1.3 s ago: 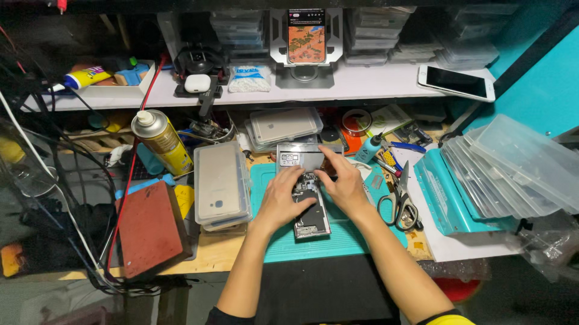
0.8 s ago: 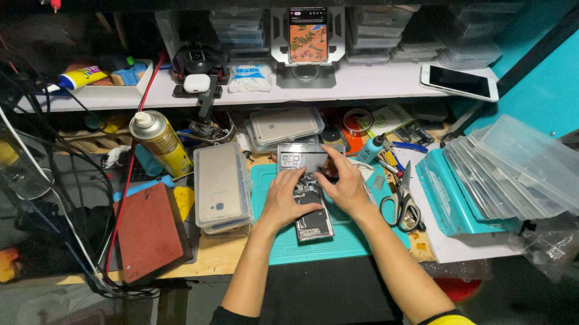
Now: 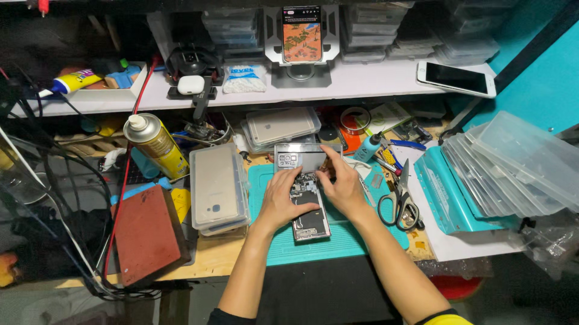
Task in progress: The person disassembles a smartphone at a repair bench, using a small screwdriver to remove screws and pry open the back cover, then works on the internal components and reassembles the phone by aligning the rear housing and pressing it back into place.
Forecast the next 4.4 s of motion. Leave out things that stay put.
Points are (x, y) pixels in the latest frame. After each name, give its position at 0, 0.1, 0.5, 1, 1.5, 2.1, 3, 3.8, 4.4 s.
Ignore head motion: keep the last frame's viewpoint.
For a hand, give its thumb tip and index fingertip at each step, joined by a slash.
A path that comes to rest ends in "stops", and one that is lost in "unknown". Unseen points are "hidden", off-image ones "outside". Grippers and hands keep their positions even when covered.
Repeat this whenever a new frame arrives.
small brass-colored screwdriver: (324, 165) (320, 166) (341, 162) (334, 163) (310, 177) (304, 176) hidden hidden (300, 179)
right hand: (318, 173)/(323, 145) (317, 175)/(320, 147) (333, 170)/(336, 153) (333, 168)/(337, 162) (310, 185)/(310, 158) (301, 186)/(303, 165) (302, 181)/(298, 162) (298, 181)/(293, 161) (298, 186)/(293, 164)

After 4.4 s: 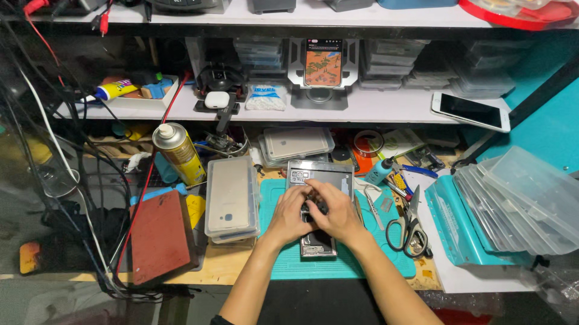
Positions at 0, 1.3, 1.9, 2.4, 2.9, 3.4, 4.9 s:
small brass-colored screwdriver: (313, 196) (313, 198) (313, 195) (314, 195) (333, 193) (347, 195) (308, 194)
right hand: (311, 203)/(308, 181) (309, 207)/(310, 180) (312, 205)/(310, 178) (314, 204)/(313, 177) (326, 204)/(338, 169) (341, 200)/(341, 193) (307, 202)/(307, 180)

